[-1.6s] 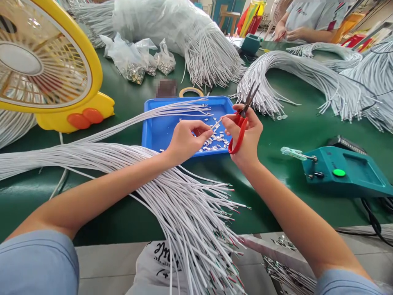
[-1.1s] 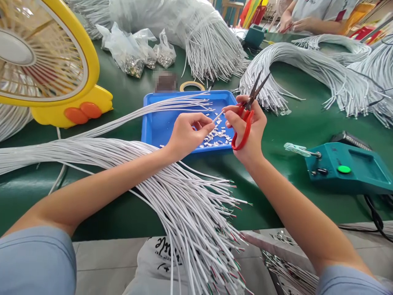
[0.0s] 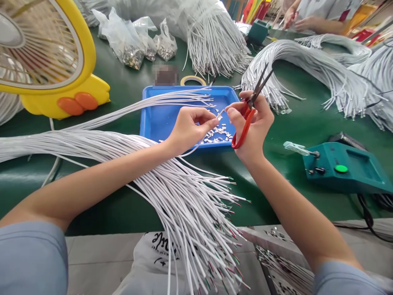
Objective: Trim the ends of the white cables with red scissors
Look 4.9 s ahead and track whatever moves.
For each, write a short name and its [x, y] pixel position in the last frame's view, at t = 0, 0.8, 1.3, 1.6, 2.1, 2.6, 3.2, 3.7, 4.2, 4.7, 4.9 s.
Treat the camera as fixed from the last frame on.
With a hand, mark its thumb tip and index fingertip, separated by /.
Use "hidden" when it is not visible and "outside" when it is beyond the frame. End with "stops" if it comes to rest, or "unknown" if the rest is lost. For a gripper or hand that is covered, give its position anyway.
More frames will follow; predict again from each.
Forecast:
red-handled scissors: [250, 107] [242, 108] [244, 107] [244, 107] [247, 106] [242, 109] [242, 108] [248, 105] [236, 109] [242, 112] [244, 128]
left hand: [227, 122]/[218, 124] [220, 120]/[217, 124] [217, 119]/[218, 126] [216, 119]/[219, 127] [222, 121]/[220, 125] [222, 124]/[214, 125] [219, 119]/[221, 128] [228, 119]/[219, 124] [219, 120]/[217, 125] [216, 111]/[214, 118] [223, 115]/[217, 118]
right hand: [227, 107]/[238, 98] [220, 112]/[231, 100] [221, 112]/[230, 100] [221, 111]/[230, 99] [225, 108]/[234, 98] [221, 113]/[229, 100] [226, 109]/[232, 99] [224, 108]/[235, 97] [212, 119]/[221, 106] [220, 116]/[229, 106] [227, 124]/[234, 116]

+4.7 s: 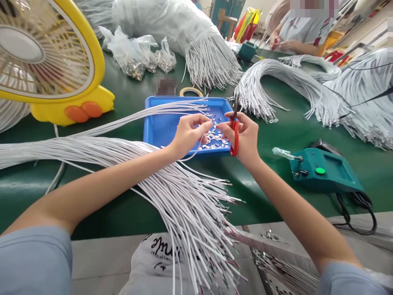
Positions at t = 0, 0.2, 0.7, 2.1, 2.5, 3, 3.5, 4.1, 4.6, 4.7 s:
red-handled scissors: [235, 124] [236, 137] [242, 137] [246, 137] [244, 137] [246, 139] [245, 135] stops
single white cable: [211, 122] [210, 126] [218, 140] [221, 144] [220, 142] [220, 143] [221, 145] [220, 144] stops
left hand: [213, 123]/[211, 128] [219, 126]/[214, 128] [227, 140]/[222, 146] [222, 147]/[221, 149] [220, 143]/[220, 148] [223, 144]/[221, 150] [227, 147]/[221, 153] [220, 146]/[219, 152] stops
right hand: [216, 126]/[223, 118] [222, 134]/[228, 126] [224, 140]/[231, 131] [229, 140]/[236, 132] [225, 143]/[235, 133] [227, 142]/[236, 134] [225, 143]/[234, 131] [227, 138]/[232, 129] [224, 144]/[231, 133] [225, 143]/[230, 133]

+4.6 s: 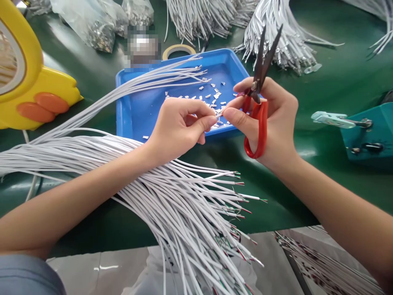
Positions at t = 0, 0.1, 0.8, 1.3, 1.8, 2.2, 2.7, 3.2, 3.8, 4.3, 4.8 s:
red-handled scissors: [255, 93] [257, 95] [260, 93] [258, 93] [262, 90] [268, 95] [270, 102] [272, 112] [290, 97] [278, 91] [273, 92]
single white cable: [217, 117] [217, 116] [218, 117] [220, 117] [221, 117] [220, 121] [221, 119] [223, 121] [218, 118] [225, 127] [226, 126]
left hand: [219, 119]/[216, 130] [216, 118]/[216, 129] [233, 116]/[218, 131] [220, 121]/[220, 129] [220, 122]/[223, 127] [217, 121]/[219, 126] [219, 119]/[218, 124] [231, 123]/[221, 121] [229, 121]/[223, 129] [233, 129]/[225, 139] [237, 134]/[226, 137]
right hand: [221, 118]/[235, 94] [222, 115]/[234, 94] [224, 117]/[236, 95] [227, 109]/[234, 92] [231, 109]/[238, 92] [224, 122]/[243, 92] [222, 126]/[241, 94] [219, 139]/[238, 106] [231, 125]/[268, 80] [230, 115]/[248, 89] [228, 116]/[246, 88]

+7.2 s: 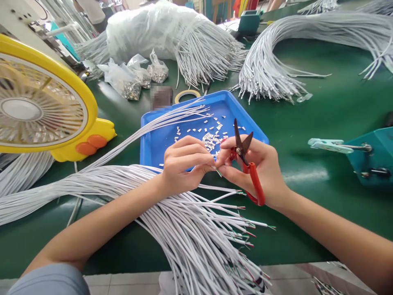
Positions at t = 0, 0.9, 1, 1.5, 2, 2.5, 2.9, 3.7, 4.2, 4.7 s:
red-handled scissors: [243, 157] [242, 149] [240, 146] [243, 145] [227, 145] [226, 147] [226, 149] [238, 144] [248, 135] [242, 135]
single white cable: [216, 169] [217, 162] [216, 160] [206, 148] [203, 141] [203, 142] [203, 142] [206, 145] [217, 154] [219, 155]
left hand: [223, 167]/[214, 166] [224, 164]/[217, 164] [224, 165]/[217, 163] [214, 143]/[215, 150] [208, 140]/[210, 146] [207, 142]/[210, 146] [207, 143]/[209, 146] [212, 144]/[213, 148] [219, 156]/[220, 160] [221, 160]/[221, 160]
right hand: [213, 174]/[220, 149] [214, 168]/[221, 143] [215, 165]/[221, 142] [222, 149]/[224, 132] [221, 149]/[213, 138] [218, 150]/[216, 142] [217, 152]/[218, 147] [219, 149]/[222, 142] [222, 150]/[228, 136] [220, 151]/[222, 136]

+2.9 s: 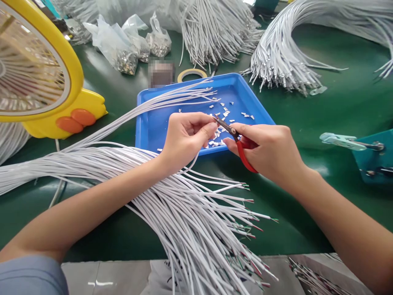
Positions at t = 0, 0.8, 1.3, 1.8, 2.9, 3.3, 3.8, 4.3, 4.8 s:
red-handled scissors: [236, 136] [256, 130] [276, 118] [266, 118] [267, 119] [262, 120] [255, 120] [271, 112] [282, 119]
single white cable: [215, 125] [220, 128] [232, 139] [233, 141] [232, 142] [232, 142] [231, 145] [232, 143] [229, 137]
left hand: [219, 126]/[223, 129] [228, 127]/[228, 132] [233, 142]/[235, 147] [235, 146]/[236, 147] [234, 140]/[234, 148] [233, 143]/[234, 145] [231, 146]/[233, 152] [229, 143]/[233, 150] [234, 136]/[234, 143]
right hand: [227, 139]/[227, 134] [232, 135]/[236, 127] [238, 135]/[248, 119] [236, 136]/[239, 119] [235, 139]/[244, 120] [234, 144]/[242, 120] [232, 148]/[234, 125] [237, 139]/[243, 115] [239, 138]/[253, 117]

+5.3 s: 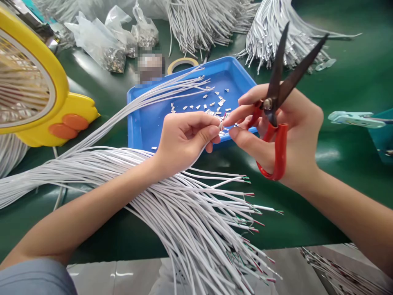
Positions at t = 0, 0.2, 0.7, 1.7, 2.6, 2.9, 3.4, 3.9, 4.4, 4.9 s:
red-handled scissors: [270, 110] [262, 113] [238, 122] [230, 129] [266, 105] [267, 100] [262, 100] [263, 114] [265, 103] [263, 103]
single white cable: [220, 127] [219, 127] [211, 115] [213, 120] [221, 129] [224, 132] [225, 135] [223, 130] [226, 136] [224, 131]
left hand: [227, 127]/[226, 136] [228, 126]/[223, 134] [215, 115]/[215, 120] [221, 124]/[225, 124] [233, 131]/[228, 134] [231, 133]/[228, 139] [230, 136]/[231, 146] [232, 128]/[226, 140] [236, 137]/[231, 148] [230, 132]/[229, 141]
right hand: [230, 131]/[237, 105] [225, 131]/[230, 109] [221, 130]/[219, 117] [220, 138]/[212, 124] [230, 122]/[239, 102] [229, 122]/[240, 102] [224, 123]/[236, 105] [227, 131]/[241, 108] [225, 130]/[240, 106] [225, 126]/[238, 104]

